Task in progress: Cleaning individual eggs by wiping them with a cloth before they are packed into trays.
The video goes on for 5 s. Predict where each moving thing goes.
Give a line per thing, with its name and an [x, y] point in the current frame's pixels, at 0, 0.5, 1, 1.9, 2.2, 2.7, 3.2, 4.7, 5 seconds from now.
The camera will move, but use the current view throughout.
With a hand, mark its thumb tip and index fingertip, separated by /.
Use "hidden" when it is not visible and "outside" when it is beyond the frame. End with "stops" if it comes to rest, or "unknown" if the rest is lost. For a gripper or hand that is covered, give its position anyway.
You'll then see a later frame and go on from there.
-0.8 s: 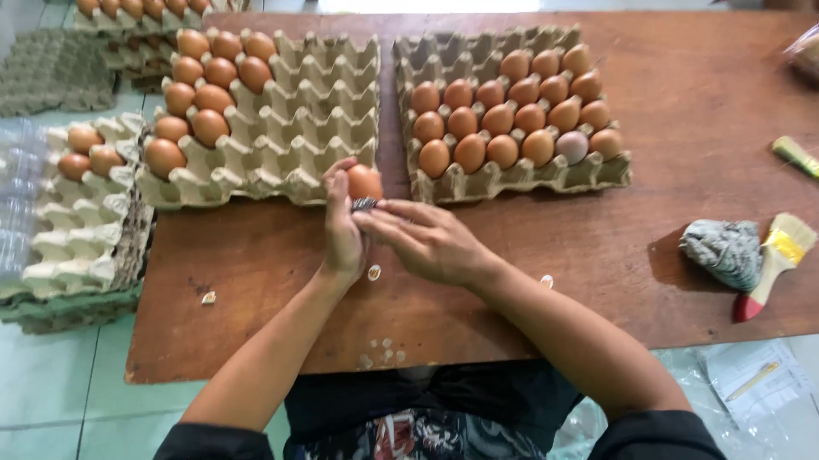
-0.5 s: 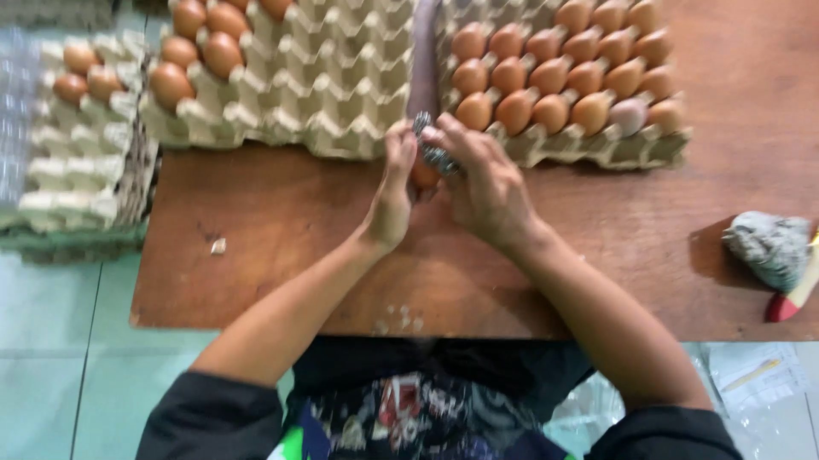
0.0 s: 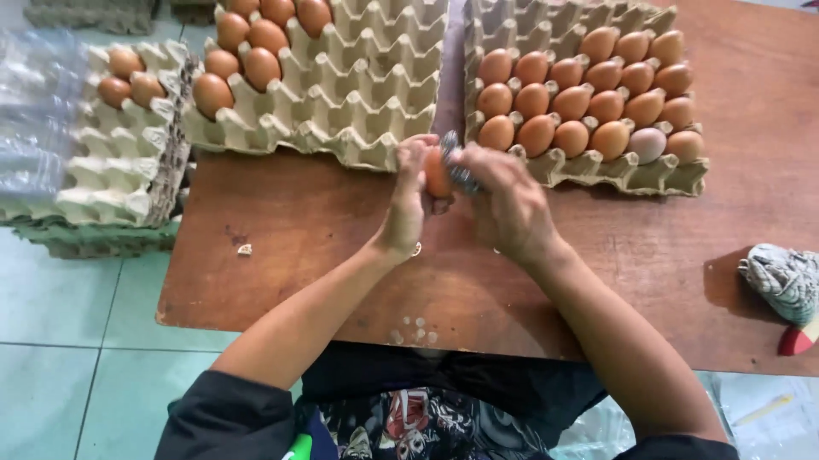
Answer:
brown egg: [438, 172] [445, 174] [443, 175] [444, 156] [445, 175] [444, 172] [447, 175] [437, 166] [445, 184]
steel wool scrubber: [457, 164] [479, 159] [469, 161] [439, 173] [465, 165] [469, 162] [472, 160] [462, 171] [464, 166]
left hand: [415, 146]/[433, 143] [437, 163]/[454, 142] [434, 162]/[450, 149] [429, 156]/[449, 127] [425, 149]/[467, 143] [419, 146]/[458, 143] [426, 148]/[468, 144] [431, 143]/[435, 129] [432, 143]/[453, 163]
right hand: [455, 184]/[465, 151] [483, 172]/[490, 137] [480, 171]/[474, 143] [459, 201]/[442, 192] [471, 181]/[465, 149] [476, 178]/[470, 145] [480, 173]/[480, 137] [460, 188]/[463, 160] [484, 176]/[475, 140]

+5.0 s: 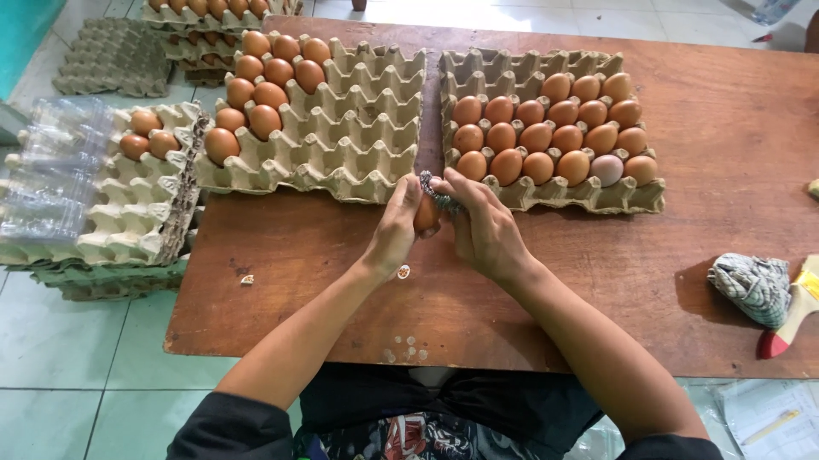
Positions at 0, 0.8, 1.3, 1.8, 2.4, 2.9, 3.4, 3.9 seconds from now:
brown egg: [426, 212] [415, 209] [417, 209] [417, 208] [421, 213] [419, 213] [422, 201] [416, 198]
steel wool scrubber: [438, 194] [422, 200] [441, 192] [441, 186] [440, 185] [430, 188] [418, 204] [417, 204]
left hand: [412, 177]/[433, 193] [395, 173]/[415, 173] [397, 175]/[423, 176] [397, 174]/[425, 177] [394, 172]/[433, 179] [395, 177]/[429, 180] [393, 171]/[424, 173] [390, 171]/[419, 170]
right hand: [456, 202]/[445, 172] [439, 213]/[422, 193] [457, 207]/[441, 187] [462, 200]/[442, 177] [466, 202]/[444, 184] [453, 215]/[427, 195] [446, 228]/[414, 217] [440, 232]/[413, 220]

